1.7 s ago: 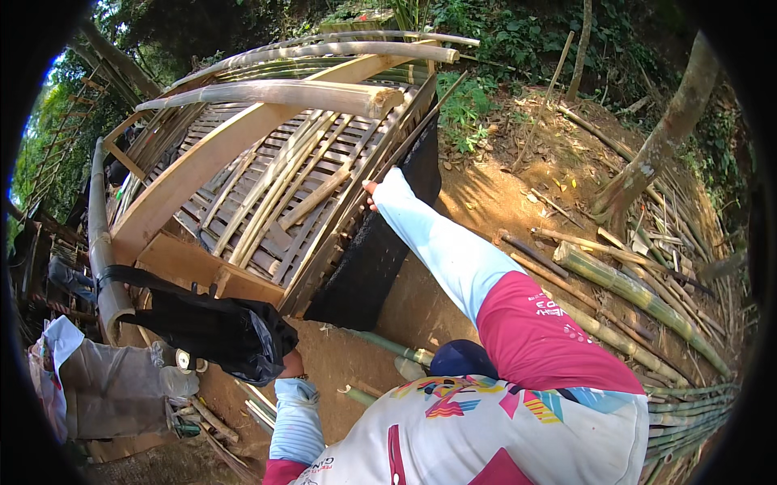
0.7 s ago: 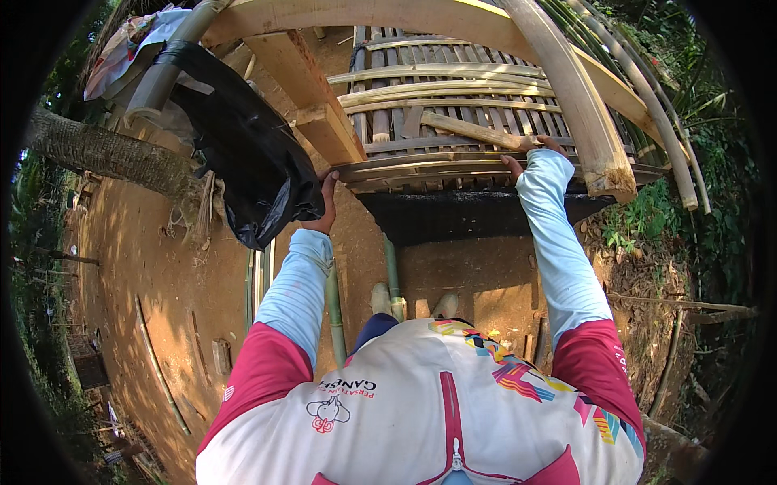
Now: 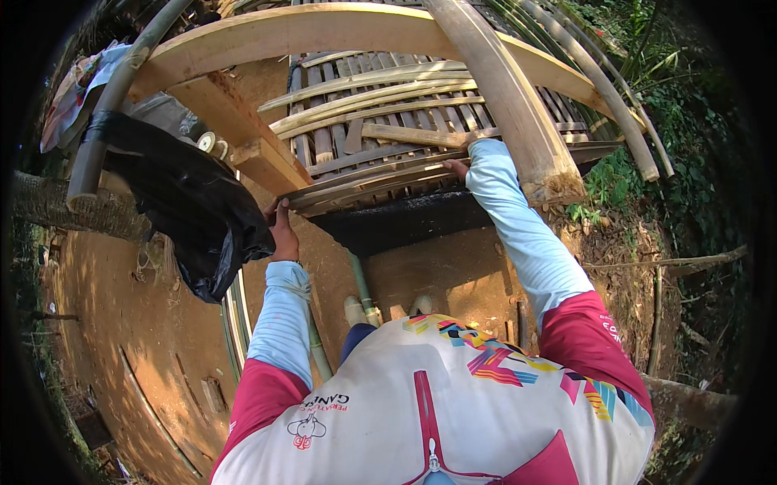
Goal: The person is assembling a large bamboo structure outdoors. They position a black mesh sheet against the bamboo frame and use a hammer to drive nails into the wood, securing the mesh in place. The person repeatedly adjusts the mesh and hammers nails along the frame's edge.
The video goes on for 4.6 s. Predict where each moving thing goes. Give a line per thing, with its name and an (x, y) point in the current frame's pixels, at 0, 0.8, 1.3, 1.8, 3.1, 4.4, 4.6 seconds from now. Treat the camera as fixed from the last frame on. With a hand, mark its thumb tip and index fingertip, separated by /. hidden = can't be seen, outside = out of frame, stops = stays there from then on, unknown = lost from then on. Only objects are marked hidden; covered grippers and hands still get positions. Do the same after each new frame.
long dark bamboo slat: (431, 148) (452, 164) (530, 160) (528, 154) (428, 157) (347, 172) (294, 187)
black plastic bag: (194, 200) (194, 200) (194, 200) (194, 200) (194, 200) (194, 200) (197, 177)
right hand: (450, 171)/(470, 151) (433, 151)/(442, 130) (438, 159)/(452, 143) (440, 154)/(456, 146) (455, 153)/(466, 144) (259, 228)/(232, 225) (249, 204)/(248, 197)

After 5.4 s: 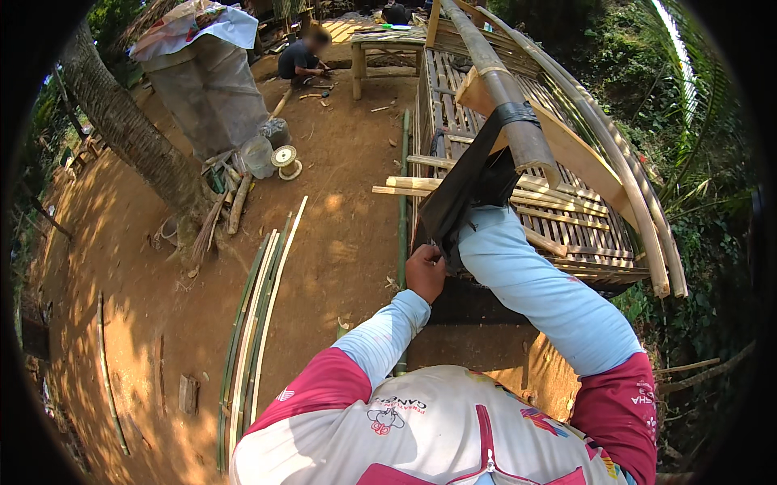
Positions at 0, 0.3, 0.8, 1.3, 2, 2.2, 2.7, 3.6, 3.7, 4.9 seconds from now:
wooden-handled hatchet: (540, 240) (540, 240) (540, 240) (540, 240) (510, 224) (509, 219) (581, 234) (445, 342) (439, 346) (420, 362)
long dark bamboo slat: (577, 252) (577, 252) (577, 252) (595, 255) (579, 263) (559, 267) (516, 273) (554, 245) (557, 246) (551, 266)
black plastic bag: (459, 200) (461, 203) (474, 211) (465, 261) stops
left hand: (442, 257)/(439, 254) (435, 258)/(433, 257) (442, 251)/(442, 247) (431, 245)/(433, 243) (446, 255)/(437, 253) (437, 253)/(431, 247) (449, 240)/(441, 239) (441, 227)/(429, 217) (442, 226)/(429, 216) (449, 234)/(440, 229)
right hand: (462, 261)/(471, 254) (477, 260)/(481, 247) (487, 244)/(493, 229) (545, 277)/(548, 266) (539, 235)/(536, 225) (538, 236)/(538, 224) (590, 250)/(599, 248) (456, 359)/(461, 352) (452, 359)/(456, 353) (461, 324)/(467, 310)

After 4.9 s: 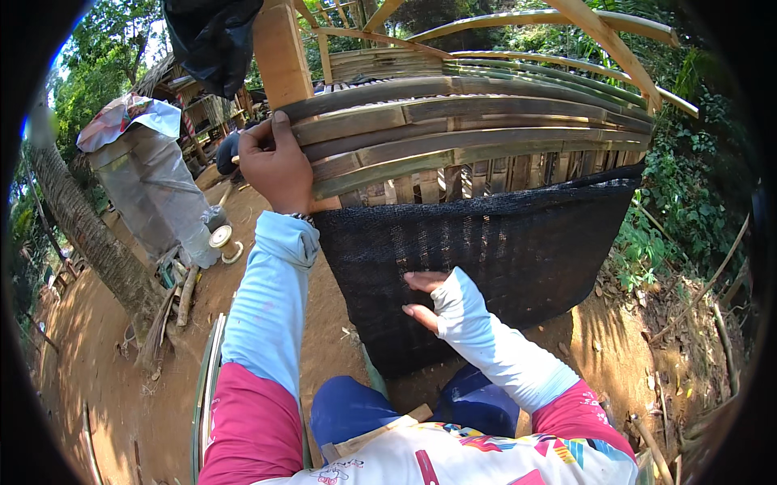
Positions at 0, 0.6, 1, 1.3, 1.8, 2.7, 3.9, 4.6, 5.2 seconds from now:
left hand: (280, 114)/(275, 125) (265, 118)/(261, 129) (262, 119)/(259, 128) (264, 117)/(261, 128) (264, 117)/(262, 129) (264, 117)/(260, 129) stops
right hand: (411, 311)/(411, 279) (513, 87)/(523, 86) (509, 85)/(519, 85) (509, 83)/(520, 85) (509, 84)/(521, 87) (509, 84)/(521, 87) (508, 79)/(530, 78) stops

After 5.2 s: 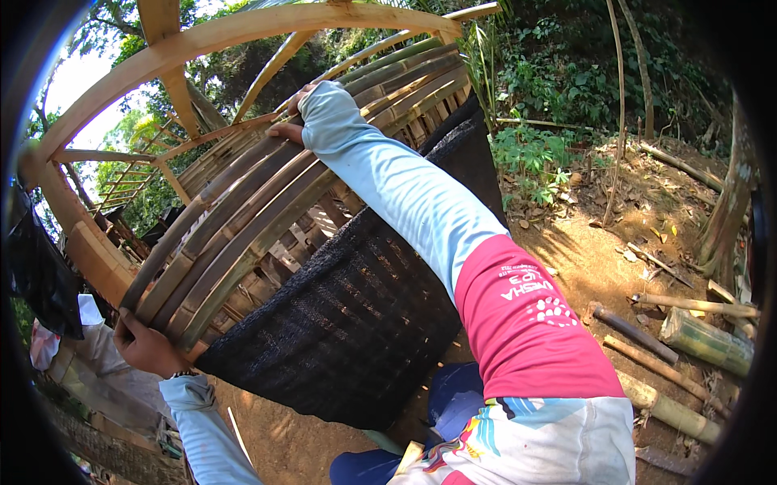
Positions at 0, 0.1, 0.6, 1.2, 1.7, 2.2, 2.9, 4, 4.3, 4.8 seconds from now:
long dark bamboo slat: (255, 156) (255, 156) (255, 153) (233, 173) (221, 184) (223, 182) (244, 165) (221, 182) stops
right hand: (271, 139)/(296, 110) (270, 140)/(295, 110) (269, 136)/(295, 110) (293, 116)/(312, 100) (294, 115)/(310, 103) (291, 118)/(309, 104) (273, 138)/(300, 116) (300, 109)/(314, 98) stops

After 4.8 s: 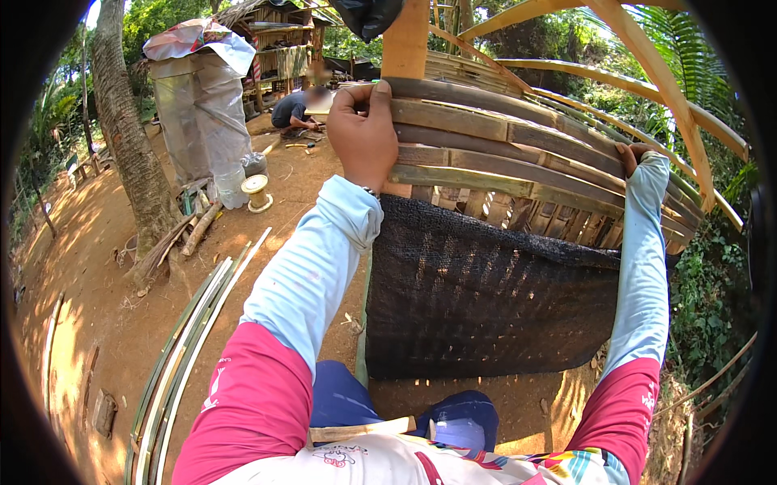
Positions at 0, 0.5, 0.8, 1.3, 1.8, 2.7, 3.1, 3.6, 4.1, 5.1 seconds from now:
wooden-handled hatchet: (359, 430) (359, 430) (359, 430) (359, 430) (359, 430) (359, 430) (359, 430) (341, 429) (408, 318) (455, 146)
long dark bamboo slat: (559, 121) (558, 121) (535, 113) (537, 117) (536, 118) (553, 121) (552, 124) (548, 121) (548, 122) (528, 116)
left hand: (385, 84)/(378, 92) (394, 80)/(384, 92) (392, 83)/(375, 90) (389, 83)/(385, 71) (391, 84)/(392, 74) (398, 91)/(397, 81) (403, 87)/(402, 85) stops
right hand: (621, 143)/(630, 151) (626, 139)/(645, 130) (519, 114)/(518, 95) (421, 102)/(417, 86) (413, 86)/(407, 81) (409, 94)/(402, 79) (376, 368)/(372, 356) (383, 432)/(370, 420) (417, 369)/(419, 354) (467, 217)/(477, 183)

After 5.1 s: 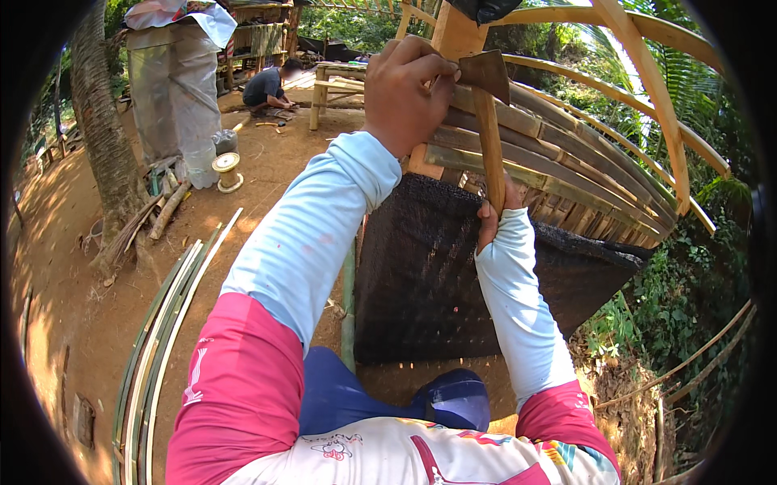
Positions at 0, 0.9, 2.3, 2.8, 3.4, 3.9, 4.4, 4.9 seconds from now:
wooden-handled hatchet: (489, 136) (510, 136) (510, 135) (528, 140) (506, 130) (542, 183) (483, 125) (495, 130)
long dark bamboo slat: (565, 121) (567, 123) (572, 127) (607, 151) (569, 121) (531, 99) (561, 118) (571, 122)
left hand: (451, 77)/(448, 72) (451, 74)/(448, 71) (441, 74)/(445, 68) (441, 71)/(430, 64) (441, 74)/(435, 71) (439, 72)/(437, 70) (435, 74)/(434, 71) (442, 74)/(429, 60)
right hand: (493, 203)/(503, 172) (499, 204)/(509, 175) (493, 210)/(507, 180) (492, 205)/(511, 180) (496, 200)/(504, 181) (489, 209)/(507, 192) (478, 193)/(491, 169) (486, 192)/(502, 167)

